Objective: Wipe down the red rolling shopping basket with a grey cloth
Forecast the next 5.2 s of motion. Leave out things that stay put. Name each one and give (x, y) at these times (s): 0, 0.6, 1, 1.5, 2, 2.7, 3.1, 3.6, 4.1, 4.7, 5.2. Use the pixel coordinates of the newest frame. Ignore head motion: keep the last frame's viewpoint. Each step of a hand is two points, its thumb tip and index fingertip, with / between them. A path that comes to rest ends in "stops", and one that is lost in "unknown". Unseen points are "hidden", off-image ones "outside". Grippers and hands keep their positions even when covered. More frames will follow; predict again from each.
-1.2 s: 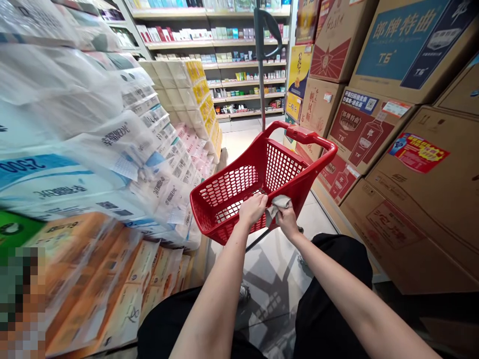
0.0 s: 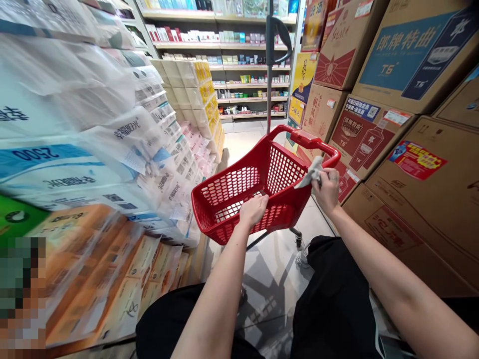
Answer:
grey cloth: (312, 174) (289, 186) (316, 166) (279, 195) (275, 197) (283, 193) (259, 206) (293, 185) (301, 178) (260, 210) (309, 179)
left hand: (267, 197)/(266, 204) (269, 198)/(268, 206) (271, 198)/(269, 206) (271, 197)/(272, 195) (242, 211)/(238, 218) (242, 211)/(239, 218) (242, 211)/(241, 216) (242, 212)/(240, 220) stops
right hand: (314, 178)/(313, 174) (287, 185)/(290, 185) (316, 160)/(316, 164) (278, 192)/(279, 192) (274, 191)/(276, 193) (291, 187)/(287, 185) (265, 201)/(264, 202) (300, 180)/(297, 179) (305, 176)/(299, 173) (267, 203)/(266, 203) (314, 180)/(311, 172)

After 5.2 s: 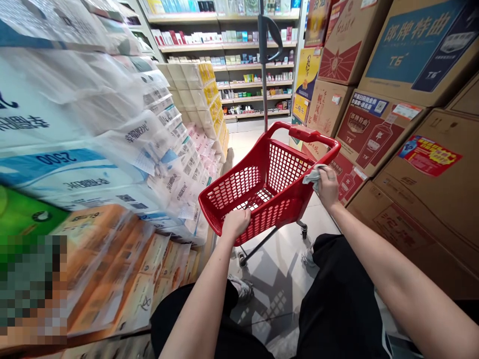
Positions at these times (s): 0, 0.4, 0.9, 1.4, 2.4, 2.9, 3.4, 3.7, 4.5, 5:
grey cloth: (314, 177) (300, 193) (287, 202) (289, 200) (294, 196) (295, 195) (311, 181) (287, 203) (320, 170) (284, 183)
right hand: (319, 178)/(316, 170) (300, 196)/(300, 190) (290, 202)/(287, 196) unknown

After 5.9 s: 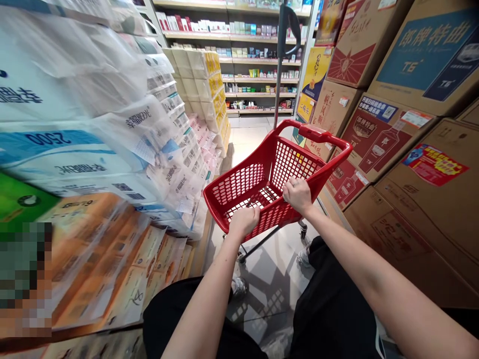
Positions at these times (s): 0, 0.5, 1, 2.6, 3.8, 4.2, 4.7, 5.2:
grey cloth: (292, 182) (326, 168) (311, 178) (314, 164) (287, 195) (288, 190) (307, 170) (307, 165)
left hand: (259, 207)/(254, 219) (259, 207)/(254, 220) (260, 206)/(254, 218) (260, 200)/(254, 212) (265, 201)/(260, 212) (265, 199)/(261, 211) (262, 199)/(257, 212) (260, 199)/(256, 210)
right hand: (286, 187)/(288, 188) (324, 158)/(327, 157) (307, 172)/(307, 171) (313, 167)/(309, 163) (285, 197)/(283, 189) (285, 197)/(282, 186) (306, 168)/(305, 165) (304, 163)/(306, 160)

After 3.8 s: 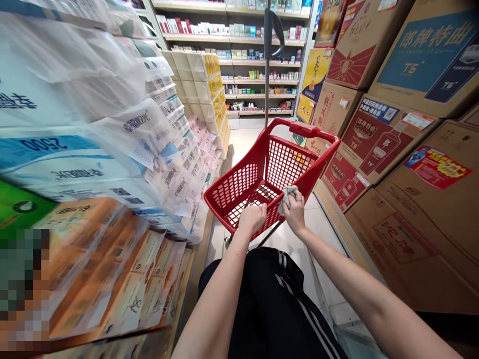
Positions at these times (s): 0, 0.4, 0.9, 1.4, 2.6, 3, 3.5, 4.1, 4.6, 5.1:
grey cloth: (287, 198) (289, 193) (309, 173) (309, 167) (293, 189) (310, 177) (296, 205) (297, 196) (304, 182) (297, 185)
left hand: (266, 204)/(260, 216) (265, 203)/(261, 215) (262, 203)/(257, 216) (260, 202)/(256, 213) (251, 218)/(249, 222) (267, 216)/(261, 226) (278, 215)/(270, 226) (277, 215)/(268, 227) (273, 219)/(265, 230) (269, 221)/(261, 232)
right hand: (286, 200)/(284, 192) (286, 201)/(283, 190) (307, 170)/(306, 167) (305, 165)/(307, 163) (290, 183)/(291, 179) (309, 177)/(310, 172) (296, 202)/(294, 197) (295, 189)/(298, 190) (300, 181)/(304, 182) unknown

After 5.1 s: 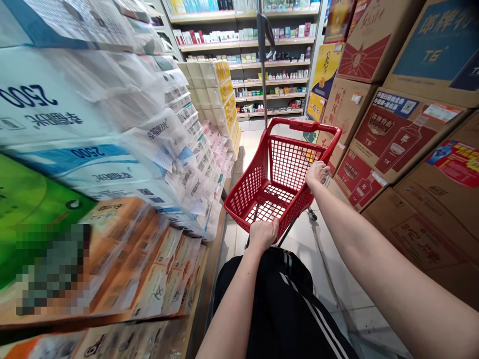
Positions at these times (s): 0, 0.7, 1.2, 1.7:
grey cloth: (306, 184) (296, 188) (299, 183) (311, 174)
left hand: (278, 220)/(270, 230) (269, 213)/(264, 222) (272, 219)/(265, 222) (275, 224)/(268, 223)

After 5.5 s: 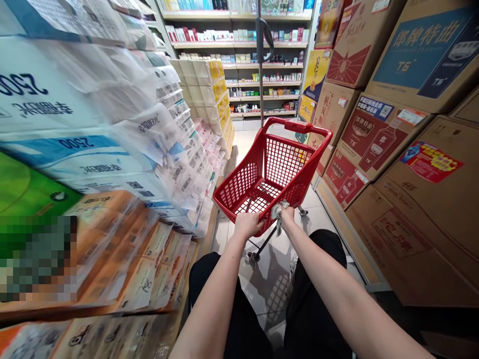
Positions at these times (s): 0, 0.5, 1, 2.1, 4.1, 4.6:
grey cloth: (278, 213) (275, 220) (277, 222) (281, 214) (292, 216) (290, 209)
right hand: (278, 205)/(278, 205) (279, 211)/(279, 213) (281, 212)/(279, 213) (282, 209)/(282, 209) (292, 210)/(295, 211) (291, 207)/(293, 205)

